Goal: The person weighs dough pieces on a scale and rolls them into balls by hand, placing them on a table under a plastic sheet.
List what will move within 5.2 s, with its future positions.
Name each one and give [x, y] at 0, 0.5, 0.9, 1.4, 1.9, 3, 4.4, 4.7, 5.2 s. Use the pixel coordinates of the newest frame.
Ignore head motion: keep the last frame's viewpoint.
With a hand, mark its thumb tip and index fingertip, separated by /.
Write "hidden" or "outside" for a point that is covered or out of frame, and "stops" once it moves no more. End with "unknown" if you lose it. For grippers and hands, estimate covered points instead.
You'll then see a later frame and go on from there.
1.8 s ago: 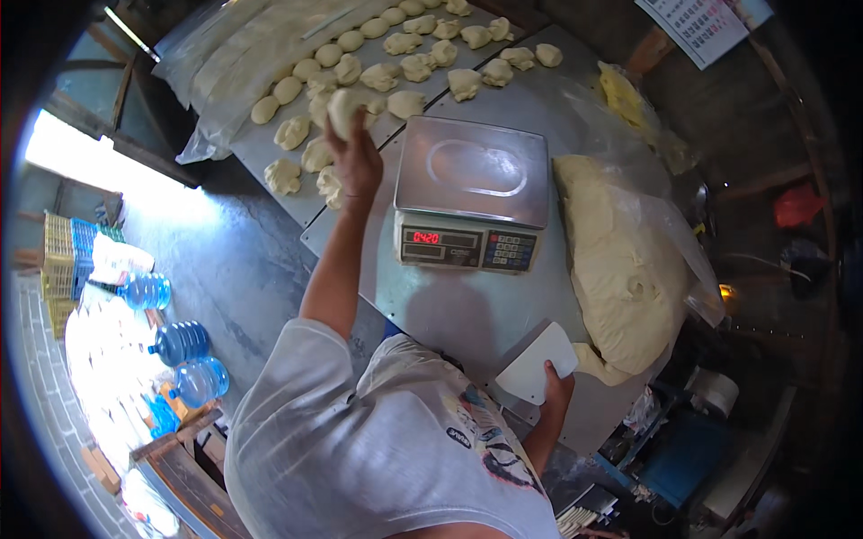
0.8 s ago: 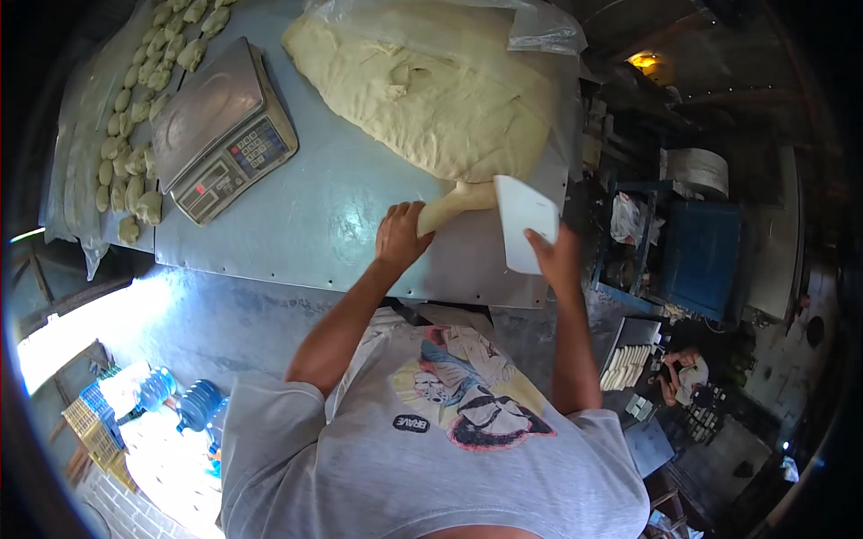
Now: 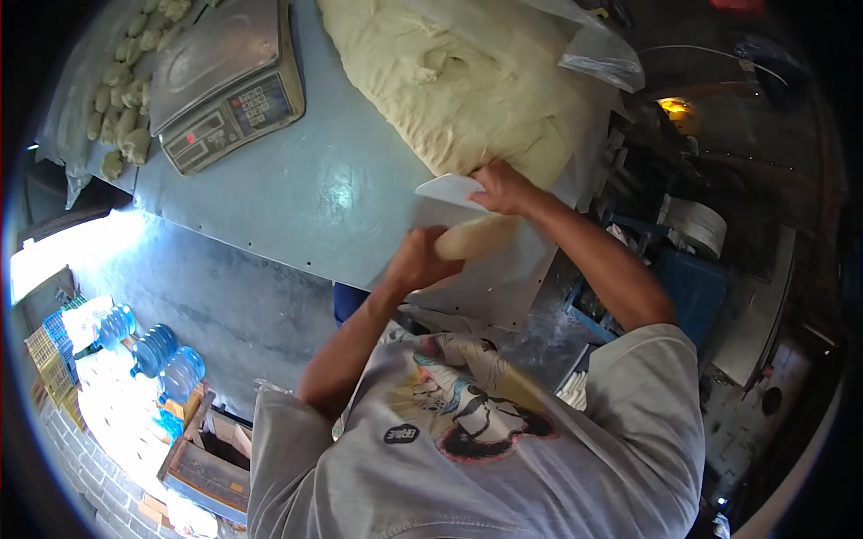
white plastic dough scraper: [452, 190] [496, 188] [456, 208] [314, 186] [369, 218] [389, 240] [425, 254] [432, 236] [323, 167]
dough piece: [465, 240] [455, 235] [325, 198] [298, 206] [225, 49] outside stops
dough piece: hidden hidden hidden [316, 193] [316, 193] [316, 193] [316, 193] [359, 185] [306, 195]
left hand: [455, 258]/[446, 235] [439, 255]/[438, 224] [300, 226]/[302, 183] [300, 228]/[302, 198] [221, 67]/[204, 45] [295, 119]/[282, 107] [334, 171]/[339, 131] [362, 203]/[366, 167] [312, 212]/[314, 177]
right hand: [472, 194]/[473, 188] [521, 196]/[516, 188] [464, 233]/[469, 229] [322, 215]/[328, 200] [374, 220]/[392, 205] [393, 239]/[419, 224] [431, 261]/[459, 256] [436, 240]/[456, 228] [328, 202]/[335, 179]

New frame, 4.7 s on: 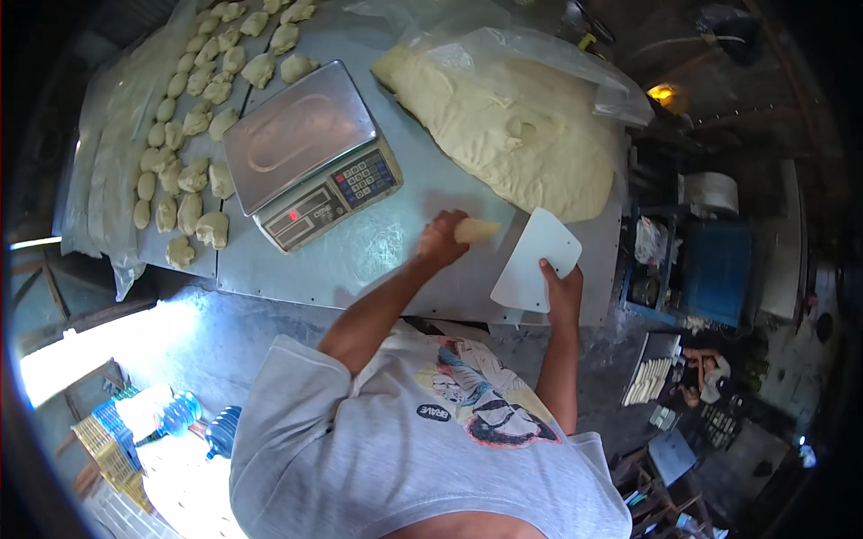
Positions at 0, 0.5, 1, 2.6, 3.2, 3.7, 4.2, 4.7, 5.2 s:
white plastic dough scraper: [535, 260] [432, 221] [489, 257] [452, 254] [449, 237] [467, 264] [424, 236] [488, 269] [520, 302]
dough piece: [473, 230] [425, 246] [298, 134] [416, 253] [370, 164] [296, 127] stops
small dough scrap: hidden hidden [426, 234] [426, 234] [430, 234] [433, 234] [435, 235] [437, 237] [473, 207]
left hand: [467, 247]/[463, 216] [422, 262]/[422, 231] [304, 148]/[281, 123] [412, 271]/[409, 235] [366, 180]/[350, 148] [428, 251]/[421, 234] [399, 231]/[391, 218] [398, 211]/[395, 197] [476, 212]/[486, 198]
right hand: [542, 262]/[551, 250] [443, 250]/[446, 229] [494, 254]/[504, 242] [456, 255]/[471, 238] [452, 235]/[466, 217] [468, 264]/[483, 248] [425, 234]/[436, 216] [493, 267]/[506, 252] [528, 303]/[543, 293]

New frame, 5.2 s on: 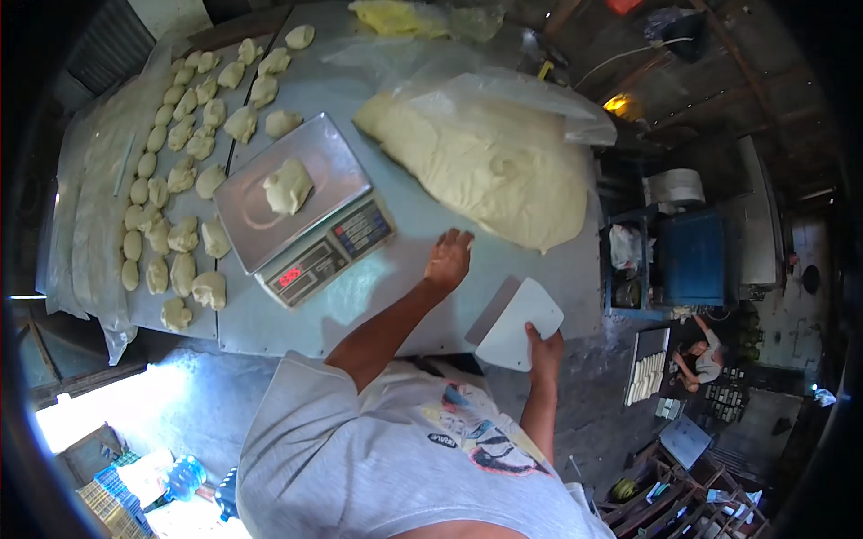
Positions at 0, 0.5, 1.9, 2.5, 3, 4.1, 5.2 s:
white plastic dough scraper: [519, 325] [511, 291] [498, 293] stops
dough piece: [287, 186] [287, 186] [240, 335] [240, 275] [248, 288] stops
dough ball: hidden hidden [197, 64] [197, 64] [197, 64] [124, 177] [158, 304]
left hand: [467, 248]/[475, 233] [474, 186]/[453, 147] [218, 345]/[215, 332] [147, 297]/[172, 281] [106, 273]/[110, 272] [110, 225]/[106, 213] [169, 291]/[191, 279]
right hand: [529, 323]/[539, 312] [521, 293]/[529, 278] [213, 340]/[230, 336] [229, 280]/[239, 270] [202, 237]/[205, 231] [137, 177]/[141, 170] [167, 292]/[182, 288]

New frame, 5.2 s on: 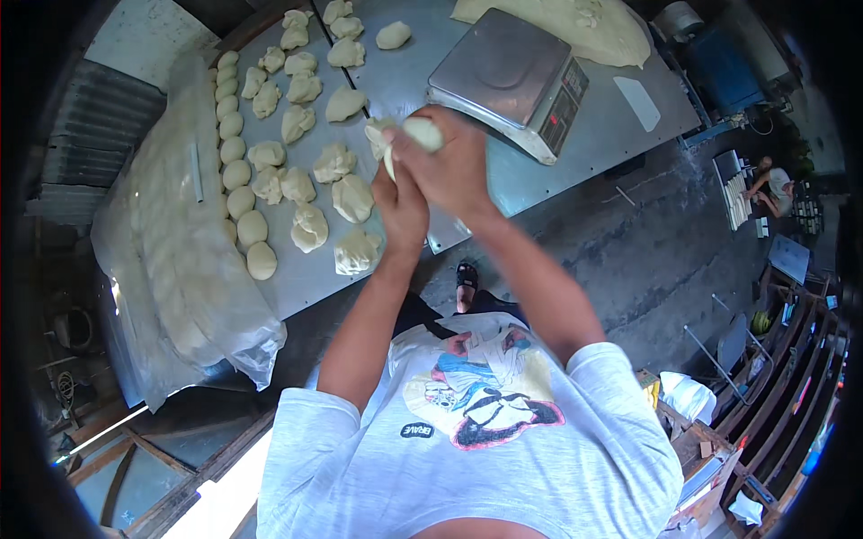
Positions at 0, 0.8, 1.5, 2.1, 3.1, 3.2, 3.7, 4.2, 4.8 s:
dough ball: [417, 136] [452, 232] [437, 245] [294, 240] [250, 40] [257, 32] [252, 37] stops
dough ball: [254, 82] [254, 82] [254, 82] [254, 82] [254, 82] [254, 82] [235, 94] [337, 191] [417, 160]
left hand: [397, 153]/[408, 147] [413, 230]/[418, 225] [409, 242]/[405, 214] [291, 207]/[329, 173] [205, 233]/[200, 239] [205, 229]/[200, 234] [202, 184]/[194, 183] [306, 180]/[339, 173] [391, 157]/[395, 155]
right hand: [408, 140]/[423, 134] [452, 209]/[460, 223] [438, 176]/[418, 197] [258, 209]/[255, 204] [258, 50]/[258, 34] [259, 44]/[262, 27] [240, 99]/[241, 91] [332, 166]/[348, 164] [422, 145]/[428, 140]

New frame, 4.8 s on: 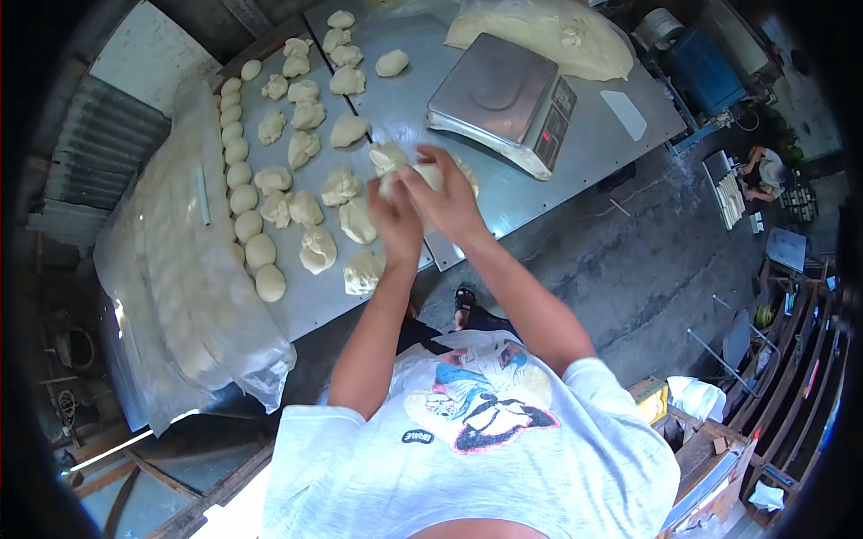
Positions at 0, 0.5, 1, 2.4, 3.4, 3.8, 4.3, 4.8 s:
dough ball: [415, 182] [388, 218] [417, 241] [262, 219] [241, 88] stops
dough ball: [275, 86] [275, 86] [275, 86] [275, 86] [253, 96] [244, 101] [321, 204] [387, 236]
left hand: [390, 181]/[393, 180] [375, 206]/[381, 200] [384, 218]/[387, 214] [272, 207]/[284, 192] [195, 268]/[197, 268] [197, 208]/[196, 202] [296, 203]/[312, 190] [368, 225]/[375, 223]
right hand: [419, 168]/[424, 162] [401, 191]/[409, 196] [420, 204]/[413, 219] [291, 165]/[287, 169] [258, 98]/[249, 87] [254, 108]/[246, 102] [317, 184]/[332, 179] [402, 215]/[406, 221]

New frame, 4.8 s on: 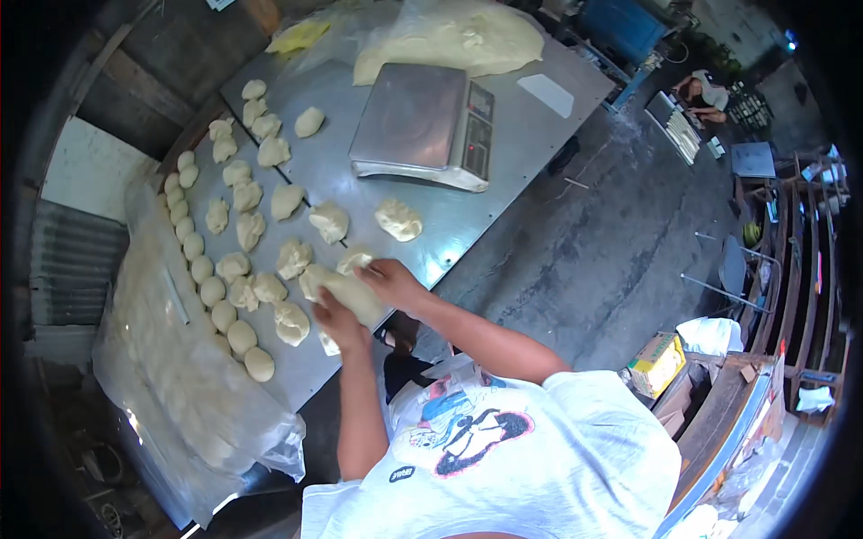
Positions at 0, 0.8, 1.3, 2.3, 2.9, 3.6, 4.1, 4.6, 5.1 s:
dough ball: [348, 294] [339, 245] [317, 259] [275, 339] [146, 177] [193, 191] stops
dough piece: [217, 216] [217, 216] [217, 216] [217, 216] [217, 216] [217, 216] [224, 226] [256, 296] [420, 272]
left hand: [328, 288]/[335, 283] [309, 266]/[311, 250] [303, 286]/[299, 268] [262, 309]/[283, 283] [183, 338]/[182, 334] [202, 362]/[208, 359] [197, 304]/[194, 300] [241, 292]/[255, 286] [351, 332]/[366, 328]
right hand: [354, 272]/[361, 275] [338, 257]/[343, 242] [304, 267]/[313, 252] [216, 321]/[216, 315] [150, 190]/[141, 172] [182, 161]/[190, 145] [215, 235]/[221, 216] [240, 303]/[255, 277] [388, 275]/[404, 271]

